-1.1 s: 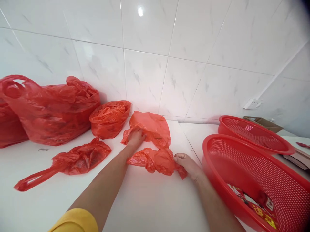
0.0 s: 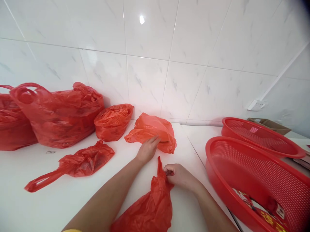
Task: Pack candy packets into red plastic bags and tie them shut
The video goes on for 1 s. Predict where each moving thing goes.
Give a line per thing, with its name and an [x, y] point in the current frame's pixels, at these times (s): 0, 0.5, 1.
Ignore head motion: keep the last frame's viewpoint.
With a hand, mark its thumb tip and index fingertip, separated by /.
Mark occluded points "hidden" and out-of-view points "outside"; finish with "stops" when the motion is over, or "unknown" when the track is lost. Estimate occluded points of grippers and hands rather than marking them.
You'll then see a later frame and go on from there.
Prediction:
crumpled red plastic bag: [153, 206] [154, 202] [150, 198]
small gold candy packet: [163, 142] [158, 138] [136, 152]
left hand: [156, 146]/[162, 139] [158, 140]/[158, 141] [134, 155]/[133, 152]
right hand: [169, 179]/[168, 180] [169, 177]/[167, 177] [166, 173]/[164, 173]

